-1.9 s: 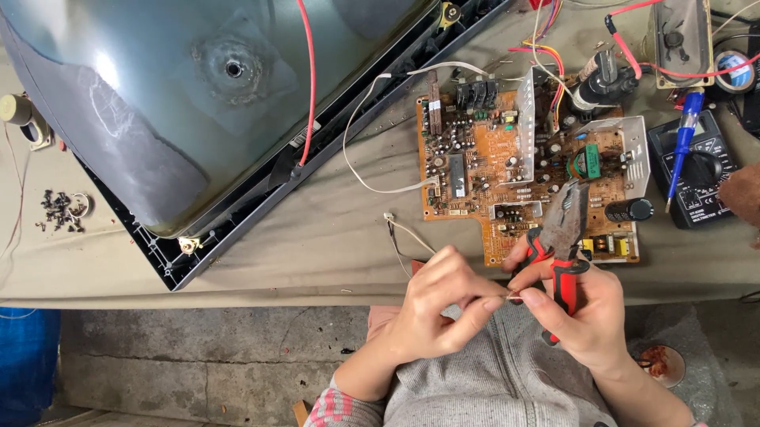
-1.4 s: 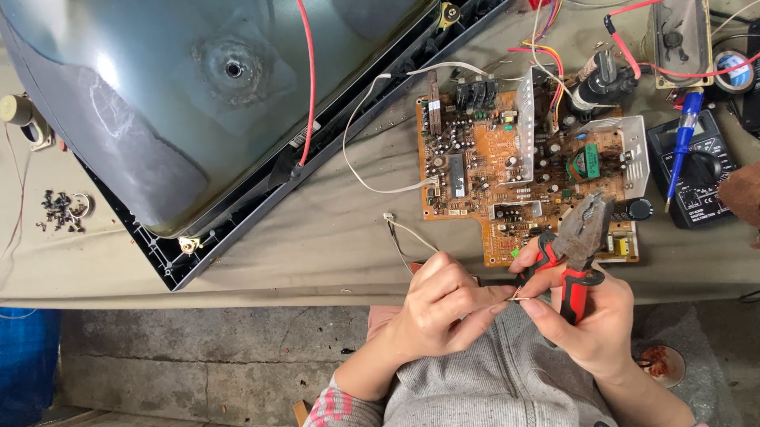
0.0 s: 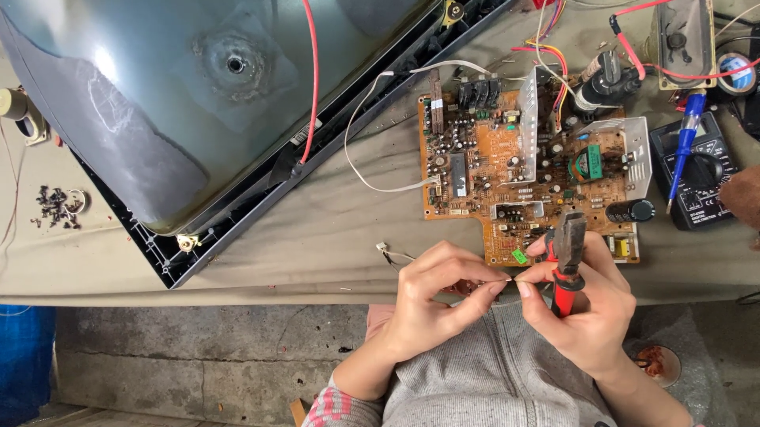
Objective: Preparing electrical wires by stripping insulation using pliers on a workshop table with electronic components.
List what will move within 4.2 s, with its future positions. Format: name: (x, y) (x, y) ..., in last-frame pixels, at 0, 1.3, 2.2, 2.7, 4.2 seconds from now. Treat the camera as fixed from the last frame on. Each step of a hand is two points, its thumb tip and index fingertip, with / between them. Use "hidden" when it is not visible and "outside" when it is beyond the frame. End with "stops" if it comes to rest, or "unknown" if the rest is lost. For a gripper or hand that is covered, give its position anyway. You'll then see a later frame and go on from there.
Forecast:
red-handled pliers: (566, 263) (573, 263) (569, 261) (571, 262) (544, 263)
thin wires with small circuit board: (475, 286) (474, 288) (473, 288) (473, 288) (497, 288)
right hand: (523, 278)/(525, 280) (523, 278)/(526, 283) (525, 282)/(526, 291) (525, 283)/(526, 292) (506, 293)/(506, 295)

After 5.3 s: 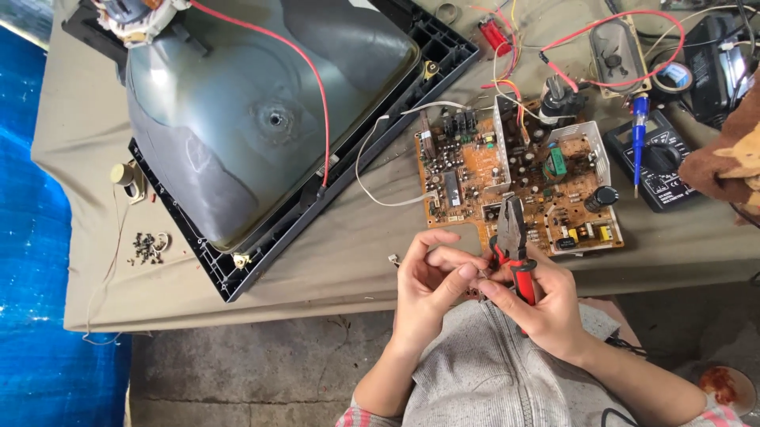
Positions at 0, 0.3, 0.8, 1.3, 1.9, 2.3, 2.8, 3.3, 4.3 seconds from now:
red-handled pliers: (515, 251) (525, 253) (551, 241) (529, 257) (525, 259) (521, 257) (518, 258) stops
thin wires with small circuit board: (475, 288) (481, 286) (492, 284) (470, 279) (461, 274) (455, 276) stops
left hand: (470, 268)/(457, 243) (475, 264)/(458, 245) (480, 258)/(462, 242) (489, 272)/(488, 264) (484, 275)/(472, 248) (480, 272)/(471, 264) (477, 274)/(466, 263) (475, 275)/(471, 259) (475, 278)/(472, 265)
right hand: (484, 285)/(485, 285) (492, 279)/(489, 281) (514, 268)/(510, 268) (495, 287)/(497, 289) (492, 288)/(492, 285) (488, 287)/(488, 285) (487, 287)/(487, 287) (486, 289)/(488, 284) (483, 291)/(485, 286)

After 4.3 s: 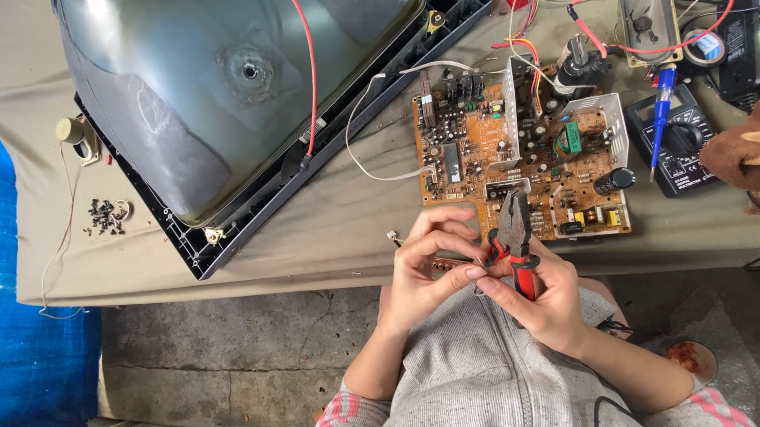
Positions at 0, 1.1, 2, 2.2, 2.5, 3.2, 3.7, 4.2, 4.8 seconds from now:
red-handled pliers: (518, 249) (518, 246) (523, 244) (525, 240) (532, 234) (539, 235) (547, 231) (558, 241) (534, 250)
thin wires with small circuit board: (451, 263) (449, 263) (457, 268) (460, 260) (461, 265) (462, 266) (477, 266) (477, 271) (455, 315)
left hand: (480, 270)/(477, 255) (480, 262)/(477, 248) (480, 265)/(474, 259) (480, 267)/(474, 260) (483, 265)/(483, 268) (496, 271)/(499, 268) (492, 284)/(479, 277) (507, 279)/(496, 266) (470, 279)/(470, 281)
right hand: (483, 281)/(485, 275) (485, 277)/(487, 273) (488, 275)/(490, 272) (491, 270)/(490, 269) (501, 257)/(488, 253) (507, 269)/(509, 266) (512, 263)/(513, 263) (515, 264)/(513, 263) (523, 295)/(498, 288)

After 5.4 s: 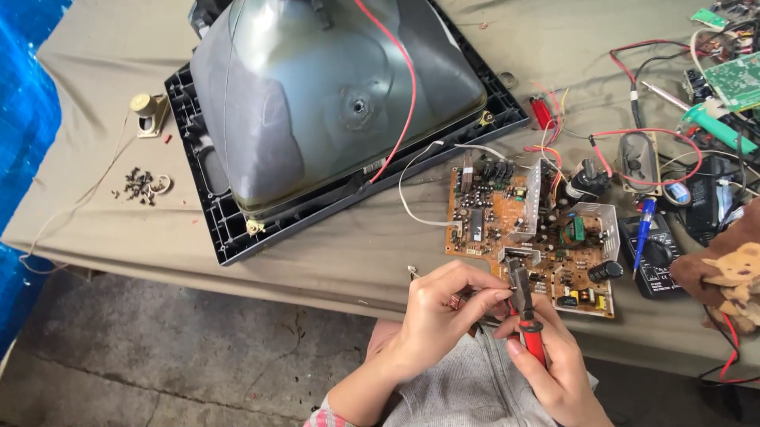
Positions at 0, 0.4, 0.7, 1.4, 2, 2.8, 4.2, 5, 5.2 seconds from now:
red-handled pliers: (526, 313) (526, 316) (525, 318) (527, 320) (531, 326) (526, 332) (523, 330) (525, 322) (527, 320)
thin wires with small circuit board: (461, 302) (459, 306) (460, 308) (461, 309) (461, 309) (452, 308) (463, 308) (484, 324) (485, 324)
left hand: (503, 293)/(501, 289) (500, 297)/(498, 293) (499, 299)/(498, 295) (501, 304)/(497, 296) (500, 302)/(501, 297) (480, 292)/(482, 299) (494, 298)/(497, 311) (496, 291)/(500, 305) (498, 290)/(498, 305)
right hand: (512, 342)/(497, 338) (513, 340)/(504, 352) (513, 337)/(511, 355) (516, 336)/(517, 360) (518, 341)/(516, 362) (513, 333)/(525, 330) (515, 336)/(536, 333) (526, 327)/(541, 330) (529, 326)/(544, 332)

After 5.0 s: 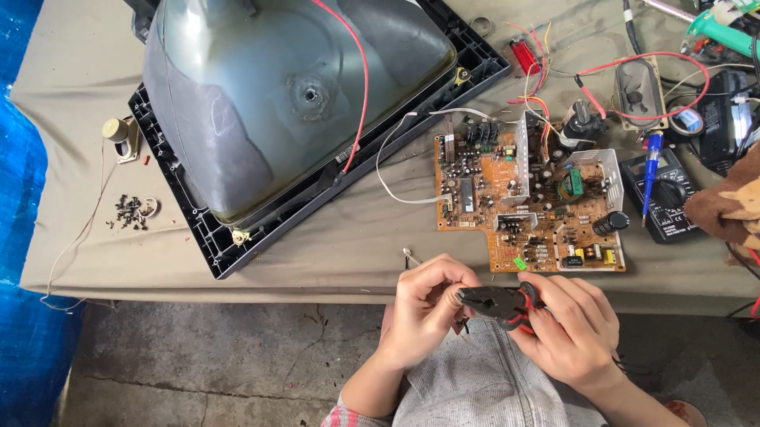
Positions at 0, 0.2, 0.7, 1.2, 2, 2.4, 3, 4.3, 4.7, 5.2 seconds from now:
red-handled pliers: (509, 305) (511, 303) (512, 304) (524, 308) (548, 284) (556, 285) (560, 281) (569, 292) (562, 297) (555, 295)
thin wires with small circuit board: (458, 318) (461, 318) (465, 318) (466, 319) (429, 280) (428, 277) (422, 270) (416, 276) (418, 275) (422, 275)
left hand: (466, 282)/(476, 293) (469, 280)/(475, 293) (468, 283)/(475, 291) (474, 285)/(478, 295) (493, 294)/(498, 304) (498, 295)/(503, 304) (494, 282)/(496, 290) (496, 299)/(507, 288) (513, 296)/(506, 300) (509, 292)/(496, 301)
right hand: (509, 311)/(528, 311) (512, 310)/(532, 313) (512, 310)/(534, 315) (518, 312)/(533, 314) (521, 310)/(516, 284) (520, 309)/(521, 289) (526, 298)/(529, 301) (528, 295)/(530, 300) (531, 286)/(534, 290) (529, 287)/(531, 288)

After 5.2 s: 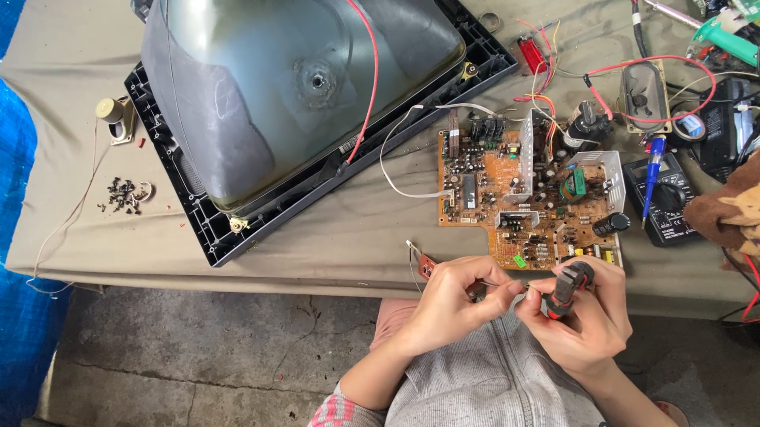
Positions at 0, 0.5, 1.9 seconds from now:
thin wires with small circuit board: (429, 268) (428, 267) (452, 338)
left hand: (517, 287)/(503, 296) (516, 286)/(496, 299) (462, 273)/(463, 297)
right hand: (538, 283)/(539, 285) (539, 280)/(541, 281) (525, 292)/(519, 283)

